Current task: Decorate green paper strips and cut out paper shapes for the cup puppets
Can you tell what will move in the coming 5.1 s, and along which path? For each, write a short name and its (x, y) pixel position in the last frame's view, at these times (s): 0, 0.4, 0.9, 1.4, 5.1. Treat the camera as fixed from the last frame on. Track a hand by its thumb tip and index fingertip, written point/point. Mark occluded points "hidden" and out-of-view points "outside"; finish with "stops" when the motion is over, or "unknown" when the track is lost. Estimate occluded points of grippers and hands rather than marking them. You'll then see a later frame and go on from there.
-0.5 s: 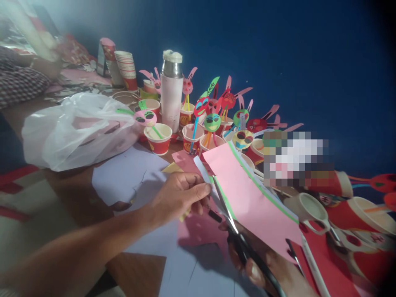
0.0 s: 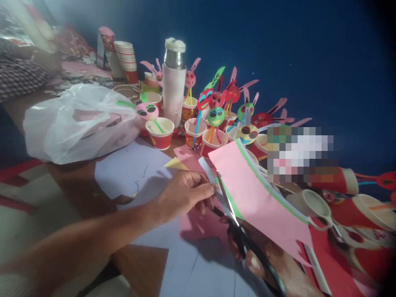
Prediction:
black-handled scissors: (240, 232) (238, 228) (237, 227) hidden (230, 221)
stack of pink, green and pale blue paper: (254, 198) (252, 197) (250, 199) (250, 198) (263, 199)
left hand: (220, 188)/(210, 198) (220, 191)/(211, 201) (222, 191)/(210, 201) (223, 189)/(211, 200) (220, 199)/(214, 208)
right hand: (240, 241)/(227, 224) (246, 249)/(221, 225) (234, 250)/(219, 234) unknown

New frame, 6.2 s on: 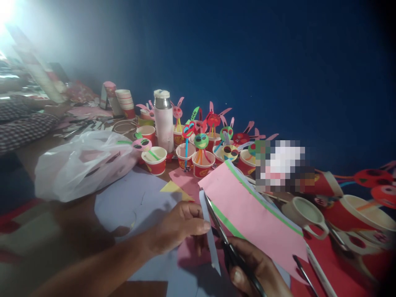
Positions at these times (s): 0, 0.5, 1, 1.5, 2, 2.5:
black-handled scissors: (226, 244) (229, 246) (224, 252) (217, 282) (206, 296) outside
stack of pink, green and pale blue paper: (250, 214) (252, 215) (241, 212) (227, 231) (204, 226) (173, 182)
narrow pale blue paper strip: (209, 229) (211, 248) (179, 177) (208, 208) (151, 177) (126, 155)
left hand: (214, 228)/(210, 239) (219, 253)/(209, 260) (186, 183)/(184, 191) (209, 211)/(193, 213) (153, 184)/(152, 193) (131, 163)/(128, 162)

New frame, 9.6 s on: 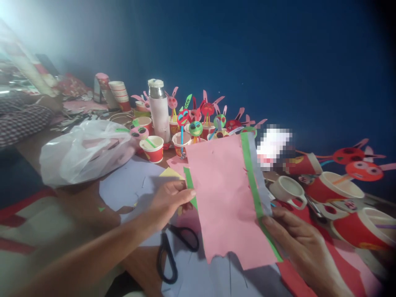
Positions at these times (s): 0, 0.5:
stack of pink, green and pale blue paper: (228, 198) (93, 107)
left hand: (198, 191)/(195, 197) (98, 157)/(90, 164)
right hand: (260, 216)/(257, 219) (207, 234)/(202, 234)

